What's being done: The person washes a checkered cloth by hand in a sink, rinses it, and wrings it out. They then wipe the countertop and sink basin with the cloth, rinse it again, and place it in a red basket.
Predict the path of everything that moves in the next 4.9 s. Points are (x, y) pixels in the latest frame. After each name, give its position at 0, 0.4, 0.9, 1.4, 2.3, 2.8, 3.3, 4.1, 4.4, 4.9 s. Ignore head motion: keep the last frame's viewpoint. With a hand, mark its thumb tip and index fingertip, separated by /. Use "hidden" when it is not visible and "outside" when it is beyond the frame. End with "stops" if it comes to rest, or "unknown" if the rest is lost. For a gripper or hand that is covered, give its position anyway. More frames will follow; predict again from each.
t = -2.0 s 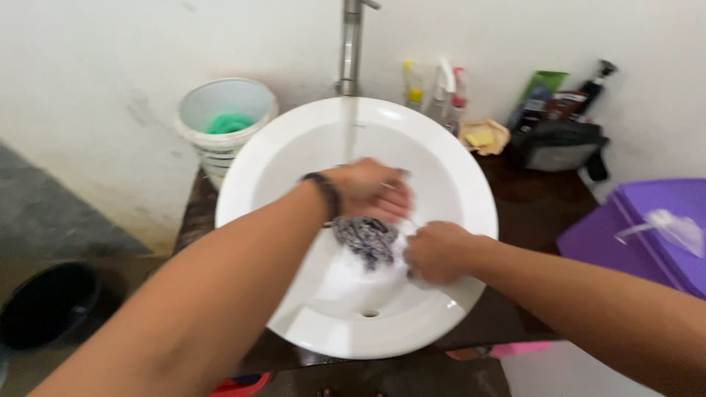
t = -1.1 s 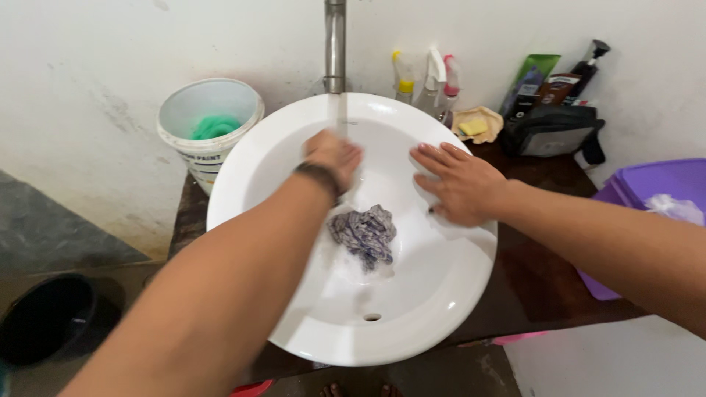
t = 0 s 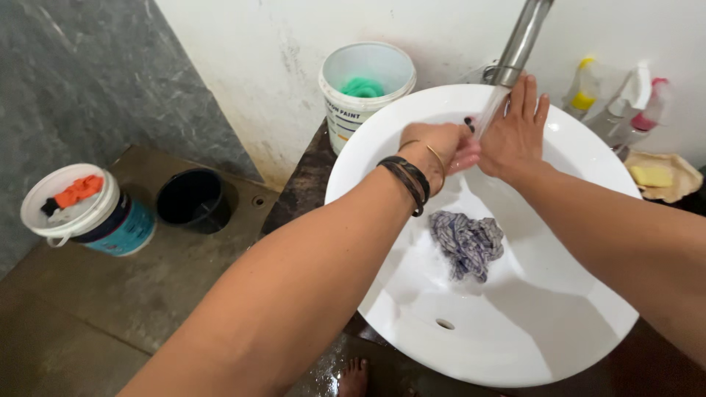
small translucent white drawstring pouch: outside outside outside outside outside outside outside (595, 29) (600, 28) hidden
left hand: (468, 131)/(469, 135) (426, 103)/(429, 110) (453, 130)/(479, 134) (496, 109)/(496, 118) (496, 157)/(493, 165) (465, 196)/(465, 197) (472, 212)/(470, 206) outside/(543, 11) outside/(541, 0) outside
right hand: (474, 126)/(512, 86) (385, 163)/(391, 138) (451, 277)/(447, 284) (484, 137)/(486, 135) (513, 225)/(515, 217) outside outside outside unknown

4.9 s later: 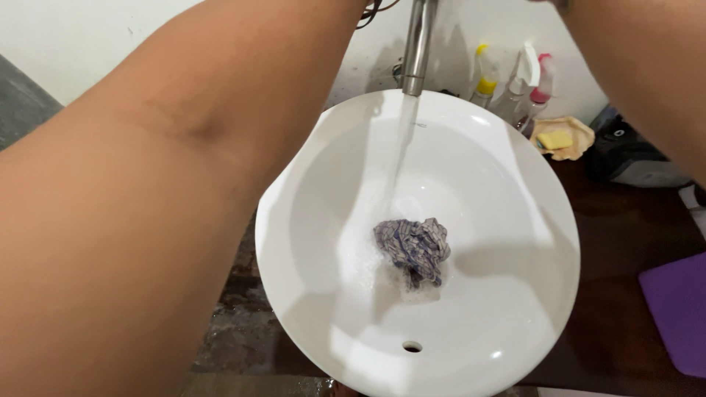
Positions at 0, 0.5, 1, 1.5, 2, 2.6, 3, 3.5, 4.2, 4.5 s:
purple and white checkered cloth: (414, 249) (414, 249) (414, 249) (415, 235) (400, 209) (410, 206) (413, 209) (427, 222) (425, 220) (445, 216)
left hand: outside/(415, 4) outside (371, 97)/(373, 131) (402, 149)/(415, 156) (411, 155)/(409, 142) (373, 162)/(359, 169) (387, 165)/(386, 153) (425, 214)/(415, 198) (411, 187)/(398, 180) (414, 217)/(406, 202)

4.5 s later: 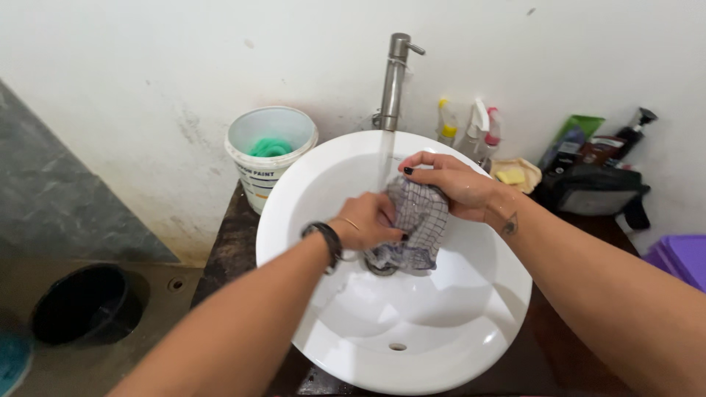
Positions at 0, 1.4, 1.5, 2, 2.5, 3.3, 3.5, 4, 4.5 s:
purple and white checkered cloth: (414, 222) (391, 224) (397, 224) (393, 224) (387, 214) (397, 253) (381, 227) (378, 220) (392, 250)
left hand: (389, 228)/(382, 216) (365, 195)/(347, 190) (362, 207)/(356, 190) (348, 156)/(350, 171) (345, 180)/(347, 190) (379, 165)/(379, 169) (362, 158)/(357, 170) (365, 135)/(365, 147) (397, 154)/(393, 167)
right hand: (409, 178)/(401, 173) (399, 179)/(396, 174) (409, 190)/(407, 187) (398, 178)/(397, 183) (424, 145)/(415, 154) (371, 159)/(354, 167) (374, 162)/(361, 174) (389, 168)/(373, 172) (394, 161)/(379, 158)

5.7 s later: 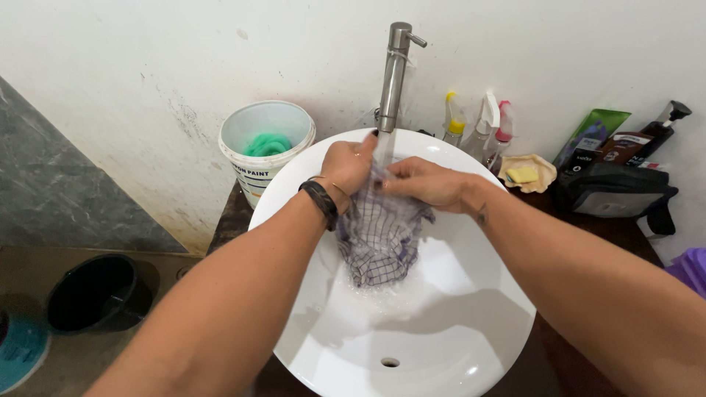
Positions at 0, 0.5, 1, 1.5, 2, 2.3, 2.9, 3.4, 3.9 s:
purple and white checkered cloth: (381, 232) (384, 247) (392, 258) (375, 224) (378, 247) (382, 240) (374, 226) (372, 211) (375, 226)
left hand: (368, 141)/(364, 167) (384, 145)/(384, 162) (395, 156)/(393, 173) (390, 167)/(379, 162) (382, 140)/(380, 157) (394, 146)/(394, 164) (386, 172)/(391, 175) (357, 148)/(353, 165) (396, 156)/(401, 167)
right hand: (384, 189)/(375, 195) (387, 154)/(374, 164) (391, 144)/(369, 157) (414, 152)/(407, 160) (380, 148)/(366, 161) (394, 155)/(376, 165) (399, 157)/(393, 172) (424, 139)/(409, 144) (386, 191)/(374, 165)

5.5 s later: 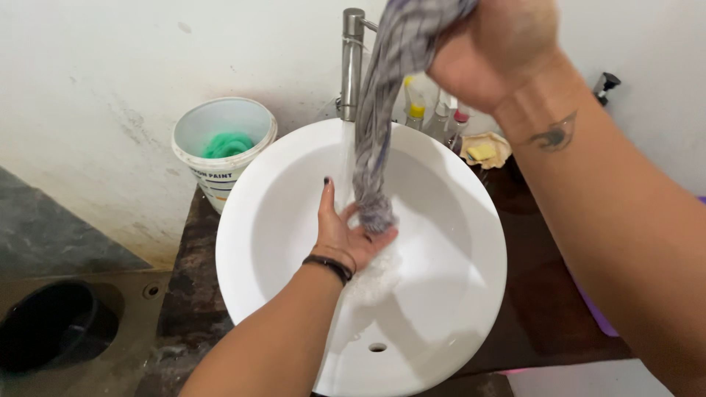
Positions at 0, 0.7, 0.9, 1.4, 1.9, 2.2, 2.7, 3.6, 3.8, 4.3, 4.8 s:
purple and white checkered cloth: (381, 105) (404, 129) (398, 132) (381, 164) (370, 168) (377, 158) (382, 108) (411, 200) (361, 193) (377, 191) (359, 188)
left hand: (326, 185)/(360, 202) (321, 181)/(346, 195) (346, 168)/(374, 173) (330, 170)/(361, 183) (318, 174)/(337, 189) (331, 183)/(342, 182) (350, 198)/(335, 168) (407, 209)/(402, 183) (333, 179)/(346, 177) (378, 196)/(372, 171) (330, 176)/(343, 174)
right hand: outside (435, 44)/(425, 62) (433, 48)/(424, 63) (402, 95)/(397, 105) (388, 112)/(381, 126) (407, 81)/(400, 96) outside (377, 208)/(365, 194) (380, 186)/(367, 186) (377, 170)/(352, 189) (368, 161)/(350, 165)

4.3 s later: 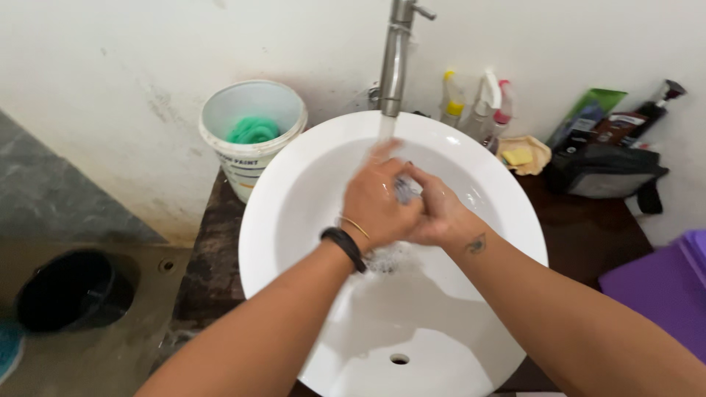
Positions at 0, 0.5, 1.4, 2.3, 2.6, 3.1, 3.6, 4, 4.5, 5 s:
purple and white checkered cloth: (407, 190) (387, 184) (412, 197) (383, 196) (400, 175) (390, 177) (378, 198) (419, 202) (387, 176) (386, 197)
left hand: (410, 196)/(404, 169) (358, 171)/(372, 169) (427, 196)/(407, 204) (371, 168)/(377, 170) (416, 180)/(406, 176) (342, 143)/(367, 159) (364, 164)/(378, 165) (438, 199)/(420, 197) (330, 140)/(357, 158) (365, 179)/(378, 175)
right hand: (407, 167)/(379, 185) (397, 156)/(378, 159) (396, 154)/(365, 170) (402, 166)/(390, 181) (406, 160)/(374, 173) (415, 146)/(401, 159) (399, 191)/(393, 167) (400, 156)/(378, 172) (414, 146)/(406, 158) (409, 132)/(406, 169)

